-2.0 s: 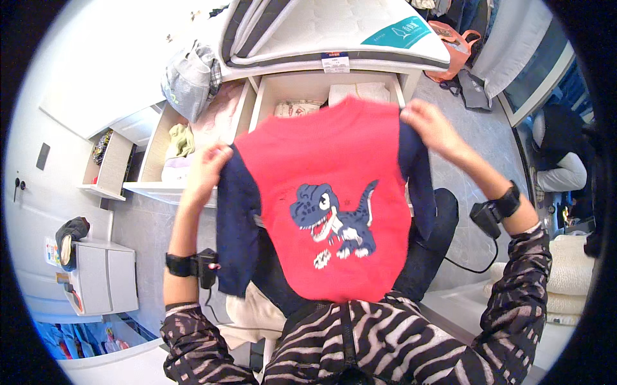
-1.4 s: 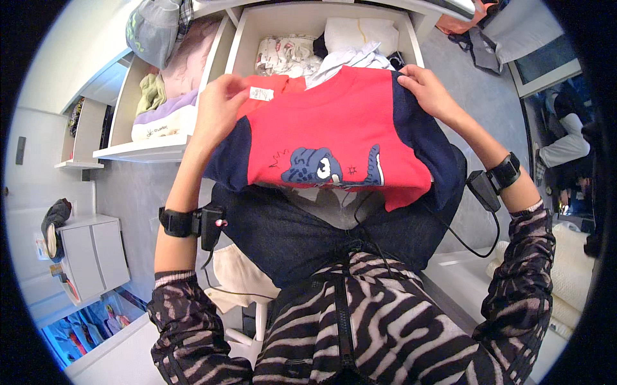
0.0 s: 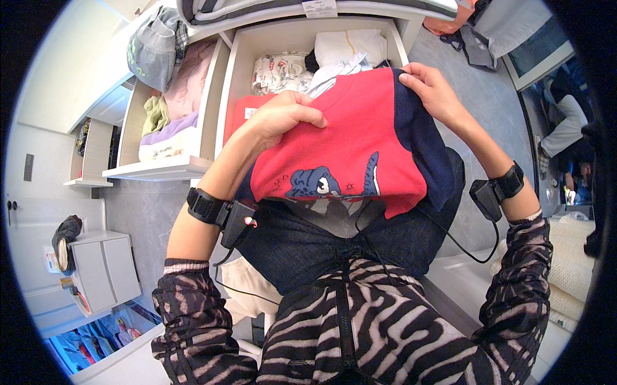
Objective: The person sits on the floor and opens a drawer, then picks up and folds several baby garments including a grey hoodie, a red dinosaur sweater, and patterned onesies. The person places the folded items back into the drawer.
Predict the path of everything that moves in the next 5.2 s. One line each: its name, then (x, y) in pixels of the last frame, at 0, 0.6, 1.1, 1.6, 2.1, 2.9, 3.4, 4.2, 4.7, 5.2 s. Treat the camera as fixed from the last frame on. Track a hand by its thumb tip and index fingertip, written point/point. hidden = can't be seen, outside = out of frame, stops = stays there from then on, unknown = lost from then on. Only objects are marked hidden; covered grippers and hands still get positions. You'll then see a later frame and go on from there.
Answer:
red dinosaur sweater with navy sleeves: (342, 159) (345, 159) (346, 158) (344, 154) (341, 139) (326, 70) (338, 109) (338, 111) (334, 34) outside
left hand: (322, 123)/(326, 122) (321, 125)/(325, 122) (319, 128)/(327, 121) (297, 122)/(295, 116) (248, 118)/(249, 116) (229, 52)/(231, 37) (297, 45)/(295, 48) (310, 66)/(312, 61) outside/(226, 1) unknown
right hand: (399, 77)/(398, 82) (400, 77)/(398, 83) (400, 77)/(400, 83) (402, 76)/(401, 82) (417, 38)/(415, 38) outside outside outside unknown

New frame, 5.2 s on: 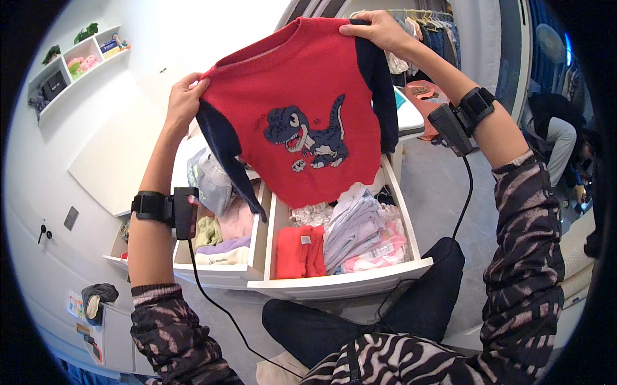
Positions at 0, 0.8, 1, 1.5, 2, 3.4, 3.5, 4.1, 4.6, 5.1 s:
red dinosaur sweater with navy sleeves: (299, 117) (299, 118) (304, 128) (324, 147) (342, 184) (93, 321) stops
left hand: (206, 78)/(211, 79) (210, 76)/(214, 77) (214, 78)/(216, 81) (262, 84)/(274, 85) (269, 146)/(262, 139) (137, 284)/(143, 287) (153, 275)/(158, 278) (279, 258)/(271, 244) (277, 259)/(270, 257) (276, 259)/(268, 257)
right hand: (338, 28)/(342, 30) (351, 31)/(352, 33) (350, 33)/(354, 39) (315, 104)/(314, 118) (289, 151)/(291, 155) (349, 192)/(352, 199) (355, 190)/(358, 197) (404, 196)/(402, 206) (341, 213)/(344, 214) (364, 256)/(348, 224)

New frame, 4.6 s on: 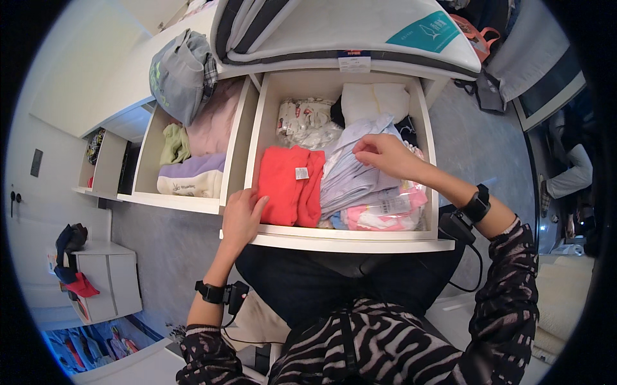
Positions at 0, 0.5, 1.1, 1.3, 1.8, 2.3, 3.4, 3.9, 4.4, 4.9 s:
clear plastic bag of patterned baby clothes: (308, 122) (308, 122) (308, 122) (308, 116) (312, 114) (322, 111) (372, 180) (369, 189) stops
white koala-print long-sleeve shirt: hidden hidden hidden hidden hidden hidden (415, 147) (400, 178) stops
left hand: (263, 198)/(254, 193) (263, 199)/(251, 193) (254, 194)/(244, 191) (256, 195)/(247, 191) (256, 196)/(250, 194) (257, 194)/(250, 195) (310, 174)/(317, 157) (330, 187)/(316, 174) (337, 215)/(320, 183) (335, 216)/(318, 184)
right hand: (358, 156)/(359, 156) (368, 209)/(354, 160) (303, 129)/(294, 124) (294, 137)/(282, 139) (300, 142)/(301, 138) (330, 113)/(319, 104) (419, 212)/(410, 215) (415, 196)/(442, 168) (425, 172)/(445, 146) (447, 189)/(443, 183)

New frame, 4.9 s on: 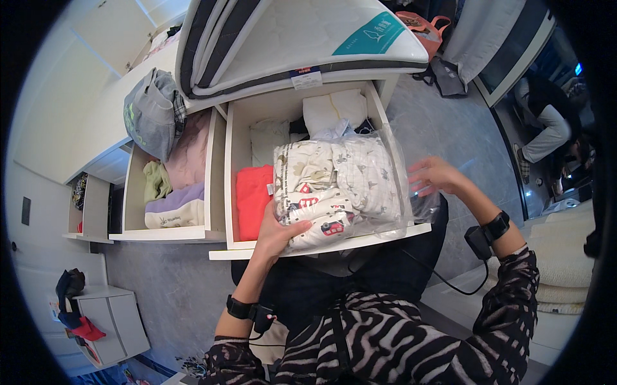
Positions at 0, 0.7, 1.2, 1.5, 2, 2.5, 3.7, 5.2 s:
white koala-print long-sleeve shirt: (366, 177) (372, 177) (368, 177) (389, 167) (417, 119) (344, 138) (418, 134) (334, 99)
white koala-print pants with lilac waistband: hidden hidden hidden hidden (376, 170) (317, 152) (317, 196) (313, 215)
left hand: (310, 223)/(290, 198) (308, 225)/(293, 198) (309, 225)/(294, 198) (307, 223)/(292, 197) (305, 197)/(291, 169) (340, 170)/(323, 132) (265, 229)/(249, 208) outside
right hand: (414, 178)/(410, 174) (436, 151)/(436, 143) (382, 187)/(377, 196) (407, 166)/(400, 156) (467, 143)/(439, 87) (367, 152)/(357, 123) (443, 125)/(433, 115) outside

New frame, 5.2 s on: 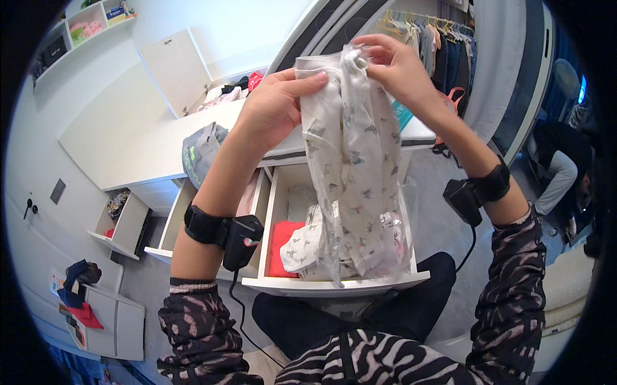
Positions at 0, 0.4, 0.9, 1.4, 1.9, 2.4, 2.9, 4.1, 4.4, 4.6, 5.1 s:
white koala-print long-sleeve shirt: (352, 154) (318, 149) (309, 112) (304, 114) (303, 116) (310, 126) (329, 204) (358, 244) (354, 245) (352, 246) (354, 259)
left hand: (322, 72)/(327, 72) (278, 43)/(291, 45) (225, 46)/(221, 59) (220, 33)/(221, 43) (222, 37)/(223, 45) (224, 48)/(228, 56) (257, 125)/(264, 128) (349, 300)/(353, 290) (350, 307)/(350, 301) (343, 326)/(342, 322) (343, 234)/(345, 233)
right hand: (356, 51)/(358, 43) (338, 111)/(336, 105) (381, 37)/(381, 41) (383, 30)/(386, 42) (380, 31)/(382, 41) (388, 48)/(386, 52) (395, 108)/(391, 115) (407, 203)/(406, 196) (407, 200)/(406, 197) (413, 183)/(407, 182) (408, 227)/(401, 222)

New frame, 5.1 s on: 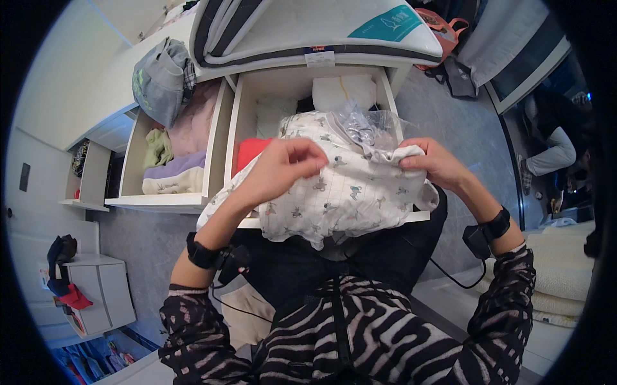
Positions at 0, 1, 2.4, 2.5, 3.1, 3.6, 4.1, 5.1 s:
white koala-print long-sleeve shirt: (333, 194) (346, 188) (337, 184) (340, 201) (497, 109) (484, 126) (497, 121) (370, 212)
white koala-print pants with lilac waistband: (310, 184) (310, 184) (310, 184) (310, 184) (310, 184) (310, 184) (328, 175) (350, 161)
left hand: (320, 166)/(322, 164) (372, 152)/(374, 146) (339, 140)/(353, 151) (356, 157)/(364, 156) (330, 172)/(328, 155) (304, 188)/(300, 166) (329, 191)/(334, 168) (345, 189)/(351, 156)
right hand: (400, 163)/(391, 155) (414, 151)/(408, 140) (364, 186)/(357, 151) (350, 197)/(342, 170) (532, 111)/(523, 100) (535, 109)/(526, 97) (543, 107)/(536, 94) (393, 133)/(365, 139)

